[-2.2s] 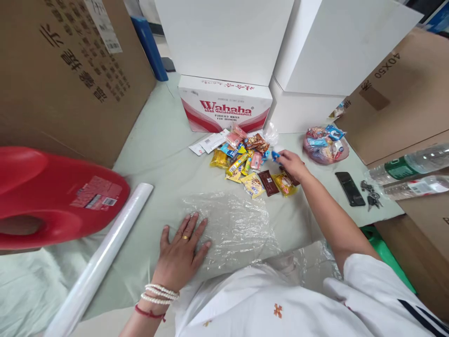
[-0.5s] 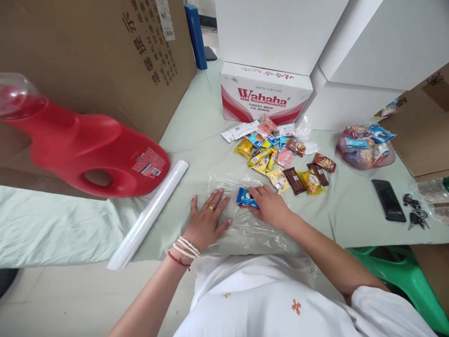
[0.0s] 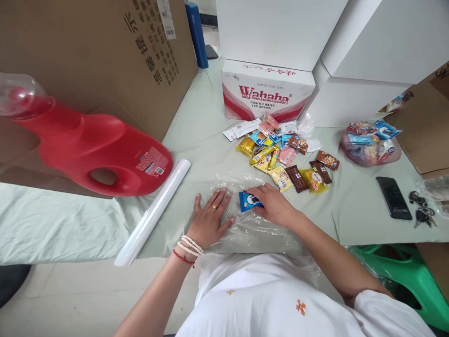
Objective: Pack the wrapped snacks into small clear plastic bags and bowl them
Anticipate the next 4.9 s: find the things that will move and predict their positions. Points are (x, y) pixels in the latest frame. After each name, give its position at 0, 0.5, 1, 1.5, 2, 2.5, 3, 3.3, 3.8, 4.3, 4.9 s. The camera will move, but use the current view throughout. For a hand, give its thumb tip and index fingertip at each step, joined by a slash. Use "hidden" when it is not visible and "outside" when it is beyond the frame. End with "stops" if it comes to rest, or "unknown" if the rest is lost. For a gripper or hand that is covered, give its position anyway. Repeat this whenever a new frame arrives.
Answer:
clear plastic film sheet: (244, 217) (243, 215) (250, 214) (242, 197) (259, 198) (250, 196) (242, 197) (252, 201) (258, 207) (257, 206) (264, 204)
blue snack packet: (249, 200) (254, 208) (254, 208) (254, 208) (256, 204) (258, 206) (248, 203) (250, 204) (251, 205) (250, 205) (258, 203)
left hand: (232, 217)/(232, 195) (214, 237)/(232, 216) (220, 227)/(224, 230) (201, 197)/(200, 195) (253, 210)/(261, 203) (247, 212)/(256, 203) (249, 210)/(252, 213) (234, 215)/(243, 217) (236, 191)/(234, 196) (230, 198)/(226, 191) (249, 206)/(259, 203)
right hand: (255, 207)/(246, 191) (263, 236)/(256, 209) (279, 221)/(272, 223) (268, 201)/(278, 212) (290, 201)/(290, 202) (253, 180)/(254, 177) (256, 214)/(245, 208) (257, 219)/(240, 212) (255, 219)/(242, 215) (258, 220)/(240, 215) (257, 229)/(244, 222)

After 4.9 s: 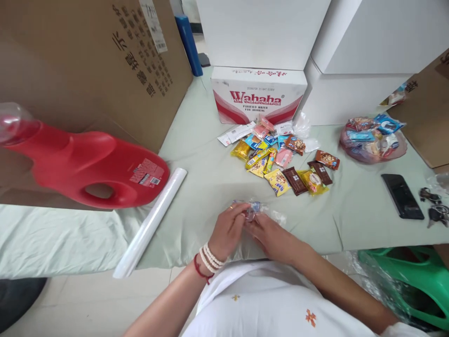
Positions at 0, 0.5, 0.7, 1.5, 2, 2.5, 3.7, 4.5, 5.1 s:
clear plastic film sheet: (257, 211) (260, 215) (245, 208) (258, 212) (396, 148) (384, 118) (385, 133) stops
blue snack packet: (251, 210) (250, 210) (243, 208) (258, 212) (396, 148) (384, 118) (385, 133) stops
clear plastic film sheet: (311, 145) (311, 145) (311, 145) (311, 145) (311, 145) (311, 145) (260, 174) (257, 185) (262, 183)
left hand: (244, 213)/(254, 209) (247, 224)/(255, 214) (246, 225)/(257, 218) (255, 226)/(268, 224) (215, 228)/(219, 221) (213, 231)/(214, 224) (262, 176)/(256, 174) (248, 183)/(243, 183) (262, 191)/(259, 183)
right hand: (253, 236)/(240, 228) (276, 215)/(275, 218) (254, 204)/(256, 209) (260, 221)/(253, 209) (415, 148)/(415, 133) (381, 118)/(373, 111) (267, 177)/(266, 175) (270, 176)/(268, 177) (282, 168)/(278, 169)

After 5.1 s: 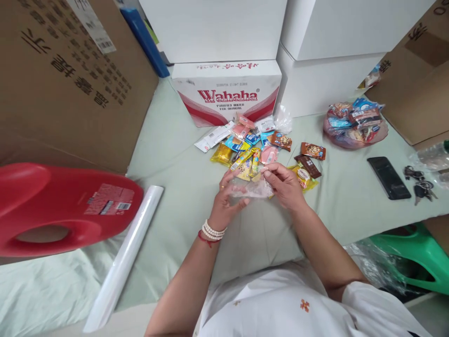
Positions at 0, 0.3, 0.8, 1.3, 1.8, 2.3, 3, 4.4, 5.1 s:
clear plastic film sheet: (250, 188) (246, 207) (251, 211) (256, 200) (244, 219) (255, 229) (251, 234) (248, 236) (256, 227)
pale yellow snack packet: (266, 182) (266, 182) (266, 182) (266, 182) (266, 182) (266, 182) (280, 187) (237, 164) (261, 154)
left hand: (249, 200)/(245, 190) (226, 190)/(228, 195) (238, 188)/(230, 190) (217, 177)/(211, 181) (208, 214)/(196, 206) (230, 228)/(230, 210) (220, 225)/(220, 207) stops
right hand: (266, 171)/(263, 173) (280, 172)/(275, 175) (261, 187)/(264, 187) (288, 173)/(292, 176) (280, 186)/(282, 189) (288, 195)/(286, 198) (275, 190)/(285, 185) (238, 169)/(246, 161) (260, 163)/(257, 147)

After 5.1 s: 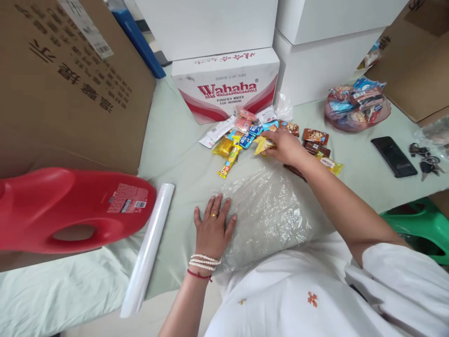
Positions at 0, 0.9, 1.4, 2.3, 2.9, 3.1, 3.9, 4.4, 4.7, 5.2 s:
clear plastic film sheet: (265, 215) (264, 221) (262, 215) (256, 213) (252, 195) (247, 196) (255, 199) (240, 196) (251, 202) (251, 204)
pale yellow snack packet: (264, 144) (252, 207) (250, 202) (256, 204) (256, 204) (256, 204) (253, 203) (248, 203) (248, 207) (245, 207)
left hand: (232, 216)/(230, 200) (231, 212)/(223, 196) (223, 220)/(222, 203) (233, 264)/(236, 256) (219, 199)/(213, 210) (215, 195)/(213, 201) (243, 214)/(254, 200) (245, 213)/(256, 199) (241, 216)/(251, 205) (237, 195)/(234, 201)
right hand: (264, 153)/(260, 137) (250, 218)/(245, 202) (253, 210)/(241, 196) (297, 243)/(286, 234) (282, 182)/(281, 186) (274, 186)/(267, 183) (247, 181)/(243, 166) (256, 198)/(252, 200) (253, 206)/(243, 206) (253, 211)/(241, 211)

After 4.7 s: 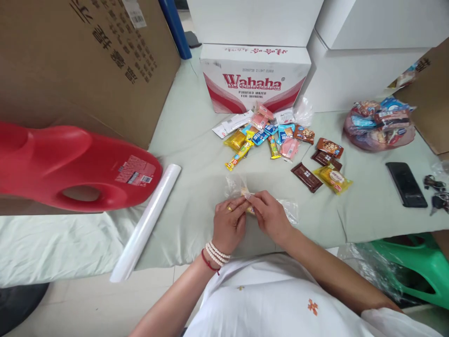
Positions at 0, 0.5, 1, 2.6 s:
clear plastic film sheet: (253, 199) (253, 202) (252, 203) (243, 200)
left hand: (241, 211)/(252, 203) (241, 190)/(237, 195) (236, 199)/(215, 187) (243, 229)/(254, 220)
right hand: (254, 204)/(244, 202) (254, 209)/(242, 206) (251, 211)/(239, 207) (245, 191)/(244, 193)

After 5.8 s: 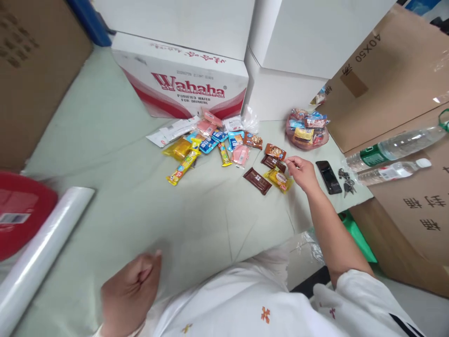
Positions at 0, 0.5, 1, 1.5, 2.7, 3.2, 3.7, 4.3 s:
clear plastic film sheet: (250, 120) (249, 119) (257, 124) (255, 115) (229, 192) (214, 201) (212, 195) (217, 192)
right hand: (286, 161)/(283, 162) (254, 127)/(257, 122) (273, 115)/(268, 112) (264, 105)/(265, 106) (247, 177)/(247, 177) (224, 185)/(226, 186) (238, 174)/(241, 175) (269, 186)/(261, 187)

